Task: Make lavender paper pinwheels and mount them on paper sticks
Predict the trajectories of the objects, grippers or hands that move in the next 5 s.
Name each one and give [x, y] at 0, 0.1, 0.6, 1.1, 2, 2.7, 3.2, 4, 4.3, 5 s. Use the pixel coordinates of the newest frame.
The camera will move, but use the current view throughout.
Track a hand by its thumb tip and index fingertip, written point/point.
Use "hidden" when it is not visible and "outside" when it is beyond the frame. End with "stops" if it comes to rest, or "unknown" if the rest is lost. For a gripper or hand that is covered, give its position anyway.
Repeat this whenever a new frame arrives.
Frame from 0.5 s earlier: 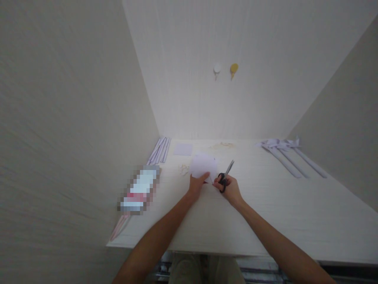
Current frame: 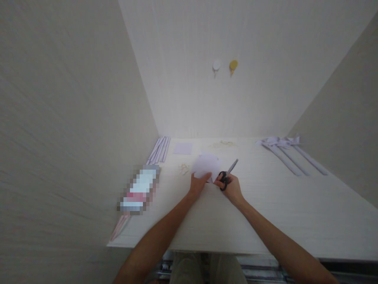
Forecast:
black-handled scissors: [226, 175] [227, 175] [227, 175] [229, 173] [227, 173] [228, 174] [223, 175] [214, 186] stops
lavender paper square with slits: [206, 167] [206, 167] [208, 167] [211, 168] [207, 167] [207, 168] [197, 164] [190, 161] stops
left hand: [210, 173]/[206, 169] [210, 172]/[206, 169] [213, 173]/[212, 176] [213, 174]/[211, 171] [212, 173]/[207, 168] [214, 175]/[211, 171] [205, 169]/[200, 165] [198, 166]/[196, 164] stops
right hand: [213, 182]/[218, 181] [213, 182]/[218, 181] [213, 181]/[220, 181] [216, 178]/[221, 179] [215, 179]/[220, 179] [215, 179]/[221, 180] [213, 179]/[216, 182] [208, 190]/[220, 199] stops

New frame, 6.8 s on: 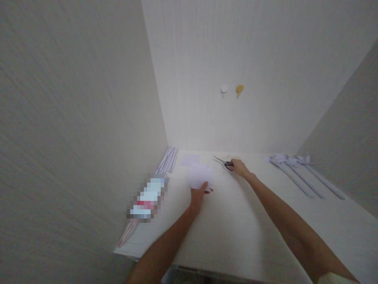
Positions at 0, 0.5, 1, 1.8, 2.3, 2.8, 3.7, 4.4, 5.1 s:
black-handled scissors: [226, 163] hidden hidden [218, 158] stops
lavender paper square with slits: [200, 177] [200, 176] [200, 177] [207, 178] [209, 178] [211, 177] [210, 177] [210, 178] [214, 177]
left hand: [207, 181]/[204, 180] [207, 181]/[204, 178] [208, 181]/[205, 177] [214, 185]/[211, 181] [215, 185]/[213, 183] [216, 186]/[215, 189] [214, 185]/[212, 181] [216, 186]/[213, 183] [206, 178]/[205, 181]

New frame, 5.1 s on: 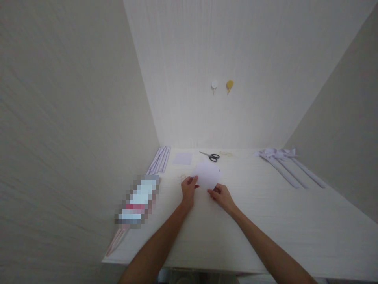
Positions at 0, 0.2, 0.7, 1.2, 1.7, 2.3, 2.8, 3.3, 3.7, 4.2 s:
left hand: [199, 177]/[198, 180] [201, 179]/[200, 181] [210, 185]/[208, 183] [207, 183]/[205, 182] [208, 184]/[206, 183] [199, 177]/[199, 180] [209, 186]/[208, 181] [207, 184]/[205, 181] [207, 184]/[206, 181] [207, 183]/[204, 176]
right hand: [208, 190]/[211, 193] [214, 182]/[215, 185] [210, 186]/[213, 191] [208, 191]/[209, 191] [206, 190]/[209, 195] [211, 187]/[212, 190] [215, 180]/[216, 186] [208, 188]/[210, 191] [208, 188]/[208, 193] [206, 193]/[210, 195]

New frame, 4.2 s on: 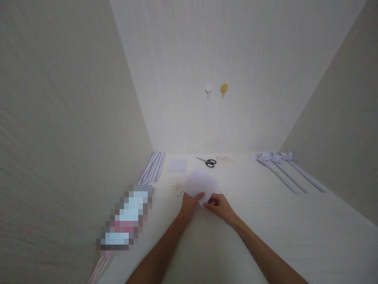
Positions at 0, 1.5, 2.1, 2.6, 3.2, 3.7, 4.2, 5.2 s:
left hand: [204, 193]/[200, 184] [195, 186]/[196, 187] [205, 194]/[203, 186] [202, 191]/[199, 184] [202, 191]/[199, 186] [205, 193]/[202, 187] [200, 189]/[198, 186] [200, 189]/[197, 186]
right hand: [204, 204]/[208, 206] [206, 198]/[210, 203] [207, 194]/[212, 202] [204, 202]/[205, 205] [205, 203]/[205, 205] [205, 200]/[206, 206] [210, 195]/[207, 192] [208, 202]/[206, 202]

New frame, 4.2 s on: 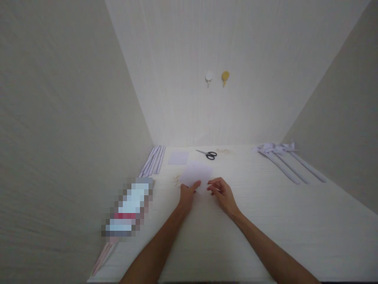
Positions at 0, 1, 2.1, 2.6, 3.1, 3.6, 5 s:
lavender paper square with slits: [197, 177] [201, 181] [206, 179] [207, 181] [208, 181] [206, 180] [217, 201]
left hand: [200, 180]/[198, 177] [200, 180]/[198, 178] [205, 183]/[206, 184] [206, 184]/[207, 187] [207, 184]/[207, 187] [205, 183]/[204, 181] [214, 199]/[214, 197]
right hand: [210, 186]/[208, 184] [209, 193]/[206, 193] [210, 185]/[211, 189] [211, 184]/[212, 188] [211, 184]/[212, 187] [211, 184]/[218, 177] [218, 199]/[215, 198]

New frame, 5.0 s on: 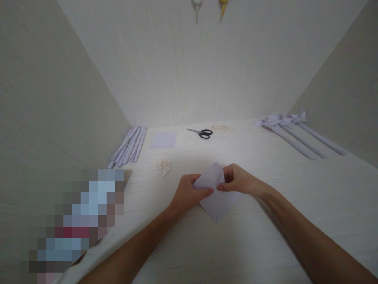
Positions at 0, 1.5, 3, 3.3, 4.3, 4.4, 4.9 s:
lavender paper square with slits: [216, 192] [201, 175] [202, 175] [203, 175] [210, 177] [211, 183] [215, 205]
left hand: [212, 190]/[211, 186] [203, 176]/[199, 174] [203, 177]/[200, 175] [203, 178]/[201, 176] [206, 177]/[203, 171] [205, 177]/[204, 171] [212, 202]/[211, 207]
right hand: [218, 189]/[213, 188] [210, 178]/[211, 179] [207, 175]/[208, 178] [206, 175]/[209, 178] [213, 174]/[219, 156] [214, 178]/[216, 157] [216, 200]/[206, 171]

